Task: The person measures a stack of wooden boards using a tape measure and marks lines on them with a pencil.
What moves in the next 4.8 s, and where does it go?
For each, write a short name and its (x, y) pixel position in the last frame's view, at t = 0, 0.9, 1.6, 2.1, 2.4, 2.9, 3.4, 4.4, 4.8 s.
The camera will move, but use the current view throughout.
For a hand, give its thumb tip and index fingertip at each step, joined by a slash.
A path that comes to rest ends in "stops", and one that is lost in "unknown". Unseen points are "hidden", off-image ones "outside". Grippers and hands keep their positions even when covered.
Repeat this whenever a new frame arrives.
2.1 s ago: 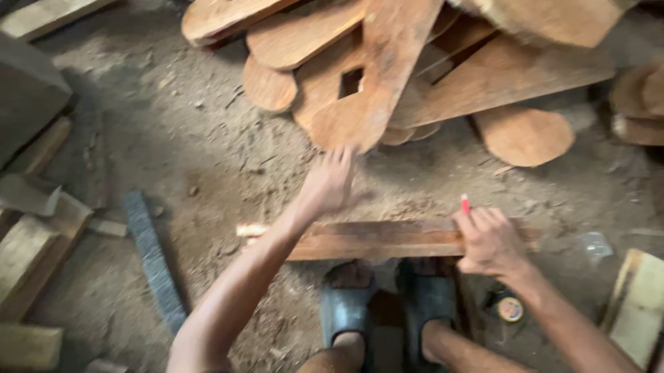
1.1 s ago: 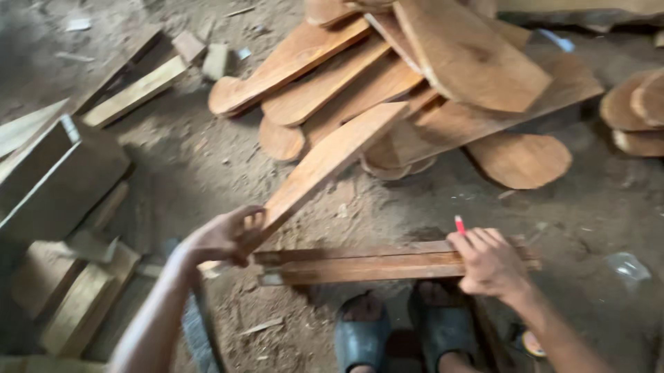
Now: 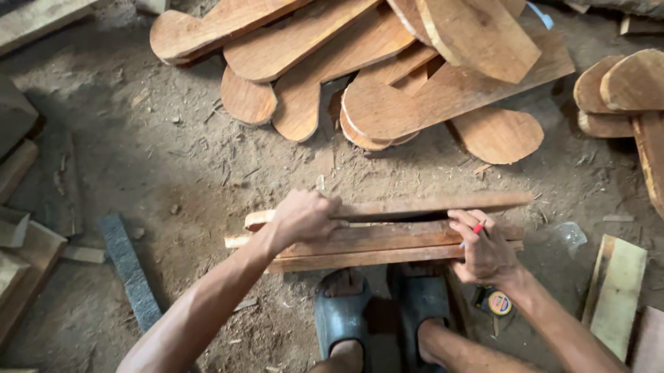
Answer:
stack of wooden boards: (379, 246) (382, 231) (386, 235) (395, 244) (389, 245) (395, 243) (397, 249) (385, 238) (380, 252)
curved wooden board: (389, 207) (393, 205) (402, 207) (411, 216) (407, 215) (406, 218) (407, 224) (386, 214) (383, 224)
curved wooden board: (451, 93) (451, 93) (469, 113) (395, 182) (400, 194) (392, 202) (396, 212) (380, 204) (375, 213)
red-tipped pencil: (474, 232) (454, 198) (453, 201) (466, 213) (467, 214) (540, 215) (528, 212) (503, 185) (505, 192)
left hand: (348, 222)/(337, 212) (406, 164)/(400, 128) (395, 157)/(400, 117) (300, 210)/(332, 191) (287, 192)/(307, 207) (347, 222)/(338, 207) (334, 203)/(320, 215) (230, 214)/(245, 203) (218, 217)/(221, 208)
right hand: (459, 255)/(457, 222) (454, 245)/(449, 196) (455, 251)/(447, 200) (458, 255)/(457, 205) (454, 258)/(455, 208) (480, 253)/(505, 197) (565, 205)/(504, 197) (531, 192)/(496, 194) (512, 197)/(491, 199)

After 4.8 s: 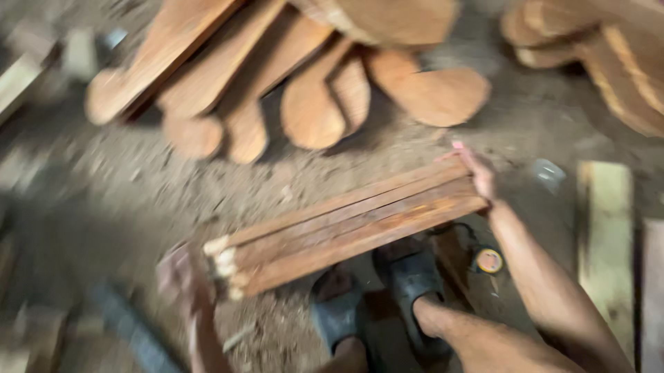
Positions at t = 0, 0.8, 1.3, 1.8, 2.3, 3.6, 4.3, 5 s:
stack of wooden boards: (355, 238) (351, 242) (350, 235) (348, 244) (348, 248) (363, 250) (347, 254) (351, 249)
curved wooden board: (348, 213) (342, 220) (341, 213) (340, 222) (341, 226) (355, 228) (340, 232) (344, 227)
curved wooden board: (340, 202) (344, 206) (342, 201) (344, 206) (343, 211) (350, 215) (336, 219) (343, 213)
black and yellow tape measure: (487, 260) (487, 260) (487, 260) (486, 265) (532, 231) (369, 204) stops
red-tipped pencil: (459, 147) (467, 154) (490, 207) (512, 256) (564, 232) (410, 182) (448, 169) (497, 162)
left hand: (186, 256)/(189, 244) (384, 201)/(354, 193) (382, 196)/(354, 191) (375, 192)/(356, 194) (373, 192)/(361, 178) (364, 219)/(351, 194) (365, 219)/(352, 193) (377, 217)/(357, 189)
right hand: (466, 150)/(447, 157) (468, 162)/(455, 166) (475, 160)/(461, 162) (471, 275)/(495, 249) (506, 256)/(542, 211) (388, 195)/(388, 181) (421, 189)/(425, 180) (467, 177)/(471, 169)

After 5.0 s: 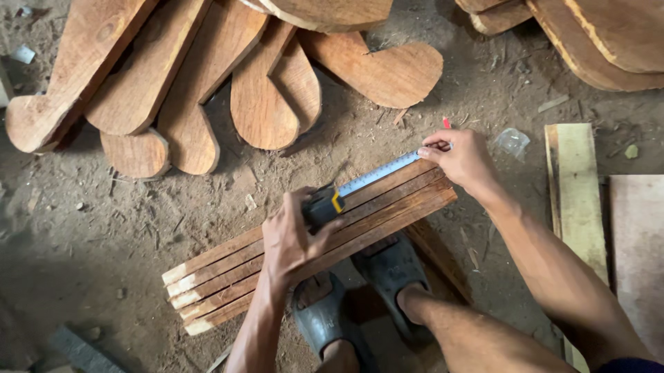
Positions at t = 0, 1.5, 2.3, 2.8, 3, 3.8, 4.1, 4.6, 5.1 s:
stack of wooden boards: (316, 252) (331, 242) stops
curved wooden board: (306, 230) (322, 216) stops
curved wooden board: (300, 218) (315, 206) stops
black and yellow tape measure: (323, 206) (196, 274) (192, 265) (192, 264) (190, 265) (189, 265) (195, 261) (184, 267) (187, 265)
red-tipped pencil: (446, 133) (444, 138) (288, 225) stops
left hand: (331, 218)/(306, 193) (225, 263)/(227, 262) (222, 264)/(222, 245) (225, 261)/(223, 240) (226, 262)/(222, 240) (228, 260)/(222, 242) (231, 253)/(226, 239) (224, 261)/(219, 242) (226, 259)/(222, 242)
right hand: (420, 154)/(423, 144) (421, 144)/(426, 139) (275, 232)/(277, 230) (272, 234)/(271, 231) (271, 233)/(274, 232) (271, 236)/(268, 233) (274, 235)/(277, 235) stops

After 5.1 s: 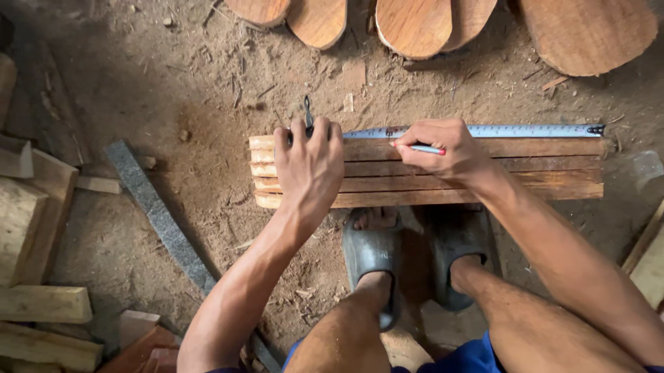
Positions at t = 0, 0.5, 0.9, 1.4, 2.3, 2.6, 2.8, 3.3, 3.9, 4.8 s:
black and yellow tape measure: (312, 133) (312, 135) (314, 135) (328, 141) (341, 149) (340, 151) (327, 154) (316, 153) (313, 156) (315, 151)
red-tipped pencil: (419, 147) (419, 150) (420, 150) (644, 136) (640, 170) (632, 165) (646, 168) (429, 168) (419, 168) (419, 166)
left hand: (326, 147)/(329, 127) (325, 151)/(329, 130) (324, 150)/(330, 128) (339, 154)/(346, 134) (339, 150)/(333, 153) (344, 163)/(343, 155) (332, 160)/(343, 148) (324, 163)/(325, 140) (323, 166)/(329, 137) (326, 161)/(329, 134)
right hand: (401, 149)/(404, 151) (401, 153)/(406, 154) (401, 152)/(406, 155) (611, 126)/(602, 116) (606, 157)/(610, 154) (608, 154)/(616, 151) (626, 148)/(614, 142) (410, 168)/(408, 163) (400, 167)/(399, 165) (402, 165)/(401, 161)

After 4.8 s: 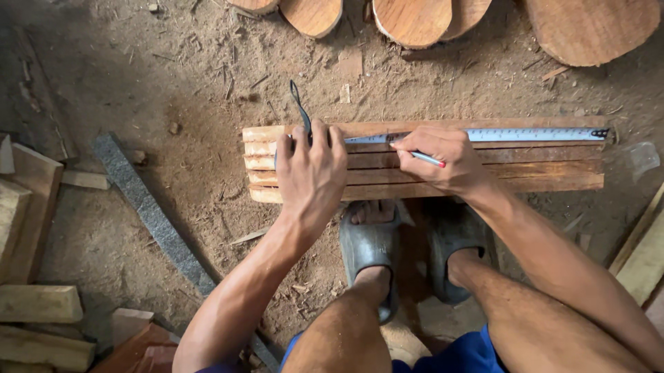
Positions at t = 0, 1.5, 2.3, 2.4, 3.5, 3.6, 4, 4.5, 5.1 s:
black and yellow tape measure: (313, 143) (327, 162) (306, 164) stops
red-tipped pencil: (421, 156) (635, 168) (443, 179) (420, 173) (411, 181) (408, 182) (408, 176) stops
left hand: (325, 154)/(327, 125) (336, 158)/(321, 172) (312, 165)/(312, 147) (312, 165)/(314, 141) (315, 169)/(311, 152) (314, 169)/(309, 145) (315, 168)/(311, 151) stops
right hand: (403, 156)/(403, 152) (593, 160)/(605, 152) (426, 179)/(417, 170) (398, 171)/(395, 163) (391, 179)/(391, 175) (389, 182)/(390, 179) (391, 176)/(390, 174) (392, 175)/(394, 177) (392, 172)/(392, 170)

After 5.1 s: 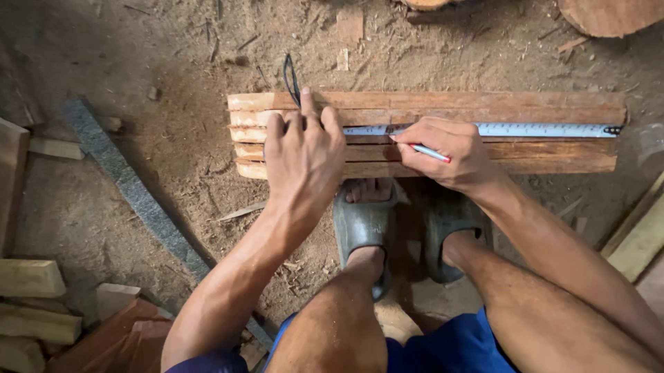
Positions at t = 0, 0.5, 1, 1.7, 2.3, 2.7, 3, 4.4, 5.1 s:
black and yellow tape measure: (306, 133) (307, 133) (310, 138) (328, 140) (306, 148) (303, 147) (303, 149) stops
red-tipped pencil: (424, 150) (423, 149) (656, 134) (649, 164) (617, 168) (428, 164) (422, 166) (425, 166) (489, 168)
left hand: (317, 137)/(314, 122) (317, 137)/(315, 112) (320, 134)/(320, 113) (345, 144)/(325, 138) (316, 153)/(321, 122) (323, 146)/(324, 117) stops
right hand: (405, 147)/(405, 145) (404, 150)/(405, 148) (624, 121)/(644, 106) (612, 151)/(626, 141) (627, 172)/(575, 154) (404, 163)/(403, 156) (403, 167)/(400, 156) (404, 167)/(406, 161) (468, 158)/(458, 155)

